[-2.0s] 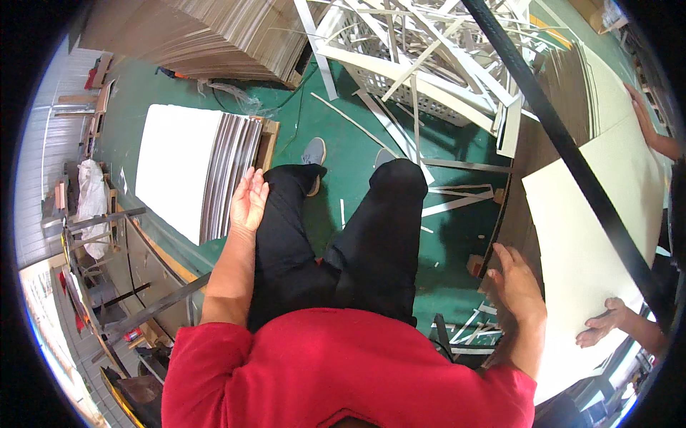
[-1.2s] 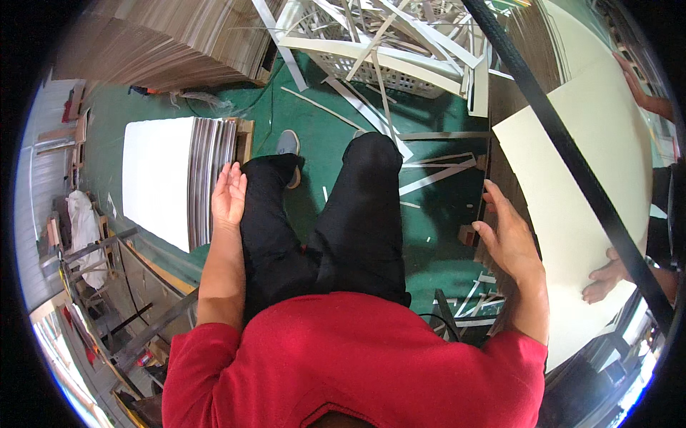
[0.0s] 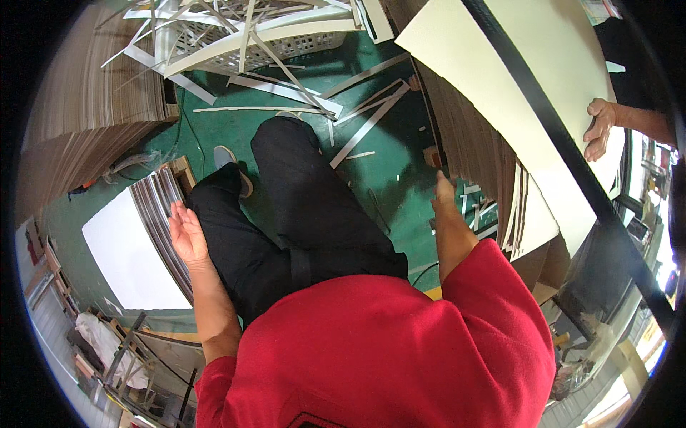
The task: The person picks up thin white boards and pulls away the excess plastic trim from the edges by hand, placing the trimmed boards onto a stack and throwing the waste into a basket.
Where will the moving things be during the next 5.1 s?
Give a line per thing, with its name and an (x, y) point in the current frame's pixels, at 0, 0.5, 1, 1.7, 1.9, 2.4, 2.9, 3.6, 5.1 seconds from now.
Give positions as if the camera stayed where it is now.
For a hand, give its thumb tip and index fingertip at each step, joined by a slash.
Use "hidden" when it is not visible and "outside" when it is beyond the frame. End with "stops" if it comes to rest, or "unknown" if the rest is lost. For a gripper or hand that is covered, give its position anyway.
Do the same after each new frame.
thin white board with beige back: (531, 91) (531, 91) (531, 91) (531, 91) (531, 91) (532, 80) (530, 59) (553, 78) (568, 45)
left hand: (170, 221)/(173, 203) (173, 215)/(176, 198) (172, 212)/(174, 197) (175, 213)/(177, 200) (175, 218)/(177, 204) (175, 220)/(176, 208) (176, 231)/(177, 218) (188, 223)/(191, 217) (181, 290)/(166, 270)
right hand: (439, 172)/(452, 180) (394, 99)/(403, 75) (472, 94)/(428, 84) (498, 88)/(460, 98) (497, 90)/(460, 100) (495, 100)/(460, 102) (495, 102)/(460, 100) (510, 98)/(490, 88) (405, 68)/(387, 55)

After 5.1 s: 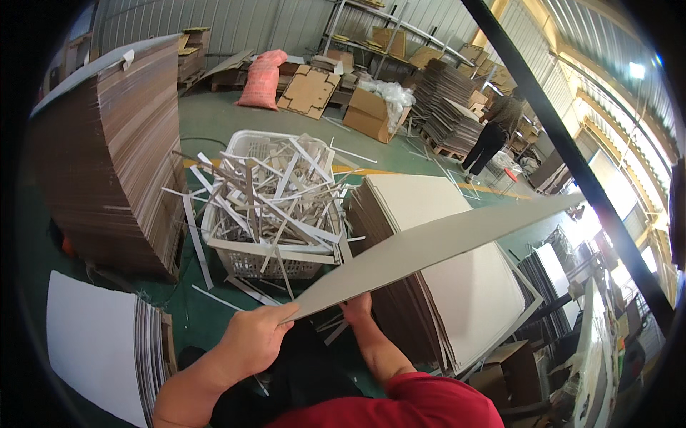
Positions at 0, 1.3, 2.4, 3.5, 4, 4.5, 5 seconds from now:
thin white board with beige back: (429, 244) (141, 187) (146, 370) (95, 351) (92, 347) (93, 356) (90, 345)
left hand: (290, 324)/(295, 307) (156, 412)/(145, 396) outside (154, 419)/(151, 411) (134, 406)/(136, 401) (144, 425)/(147, 421) (132, 415)/(137, 412)
right hand: (365, 283)/(354, 278) (275, 218)/(270, 232) (214, 304)/(212, 299) (151, 335)/(152, 335) (209, 341)/(207, 339) (212, 334)/(211, 332) (210, 335)/(209, 333)

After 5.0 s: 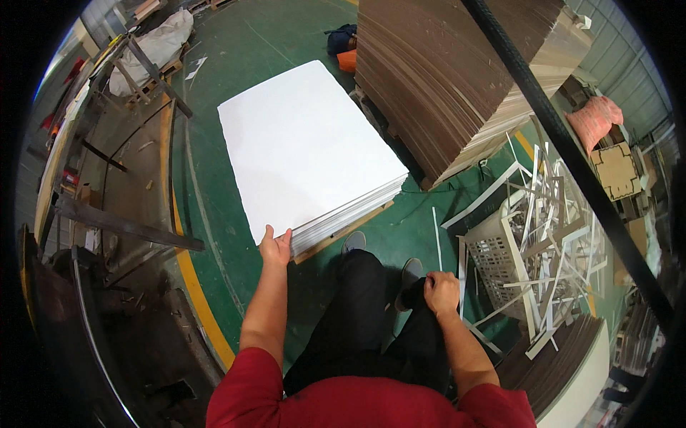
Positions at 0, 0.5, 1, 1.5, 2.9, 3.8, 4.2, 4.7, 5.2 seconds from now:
thin white board with beige back: (305, 148) (309, 152) (317, 155) (324, 157) (392, 215) stops
left hand: (267, 225)/(274, 225) (270, 222)/(275, 224) (268, 224)/(274, 224) (262, 225)/(271, 226) (417, 285)/(419, 273) (422, 283)/(427, 276) (405, 265)/(411, 258) (391, 254)/(387, 255) (395, 272)/(392, 271)
right hand: (430, 280)/(431, 278) (431, 280)/(432, 278) (432, 280)/(433, 279) (434, 281)/(435, 280) (483, 369)/(491, 363) outside outside outside outside

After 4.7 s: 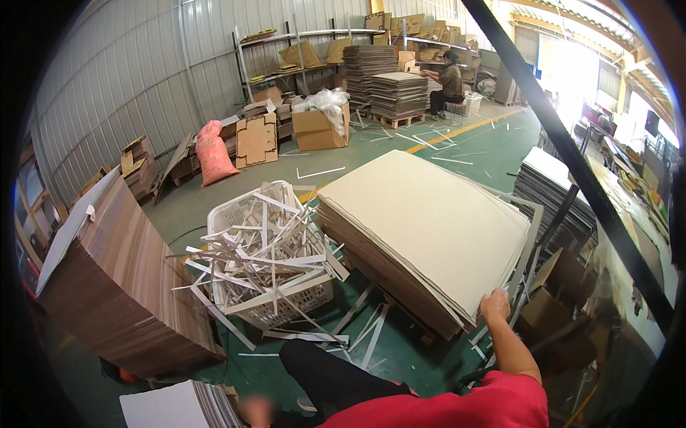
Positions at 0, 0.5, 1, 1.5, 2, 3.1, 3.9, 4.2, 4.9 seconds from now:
thin white board with beige back: (434, 219) (432, 218) (421, 214) (375, 220) (326, 258) (243, 354) (253, 359) (240, 327) (125, 407)
left hand: (259, 401)/(262, 404) (268, 402)/(268, 404) (267, 404)/(267, 405) (262, 402)/(262, 403) (264, 380)/(261, 373) (197, 423)/(208, 402) (226, 422)/(221, 416) (221, 423)/(212, 415) outside
right hand: (488, 296)/(495, 297) (494, 289)/(495, 290) (461, 273)/(463, 277) (345, 276)/(351, 271) (314, 324)/(314, 320) (336, 380)/(318, 372) (350, 319)/(353, 325) (356, 315)/(362, 317) (217, 334)/(224, 331)

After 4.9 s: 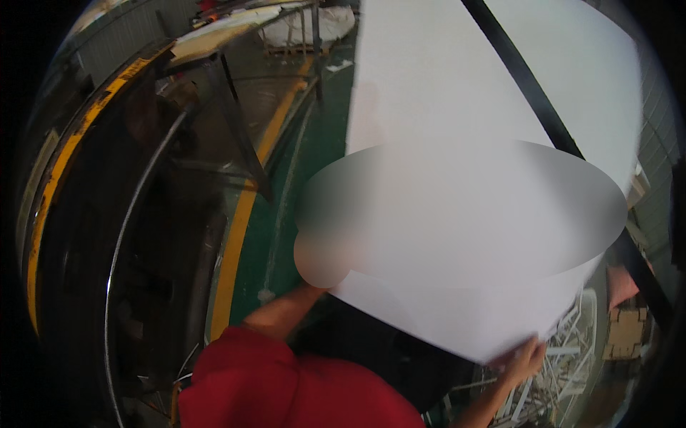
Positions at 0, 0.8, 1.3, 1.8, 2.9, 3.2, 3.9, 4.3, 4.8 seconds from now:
thin white board with beige back: (482, 160) (414, 217) (419, 207) (433, 188) (426, 188) stops
left hand: (339, 245)/(341, 237) (337, 268)/(341, 263) (372, 252)/(378, 252) (392, 216)/(399, 217) (385, 217)/(387, 224) (384, 216)/(385, 223) (386, 220)/(388, 223) (428, 227)/(425, 235) (449, 269)/(445, 271)
right hand: (536, 341)/(532, 344) (464, 294)/(461, 294) (439, 283)/(437, 283) (450, 313)/(453, 315) (451, 313)/(452, 315) (451, 314)/(452, 316) (451, 315)/(453, 317) (468, 343)/(470, 341) outside

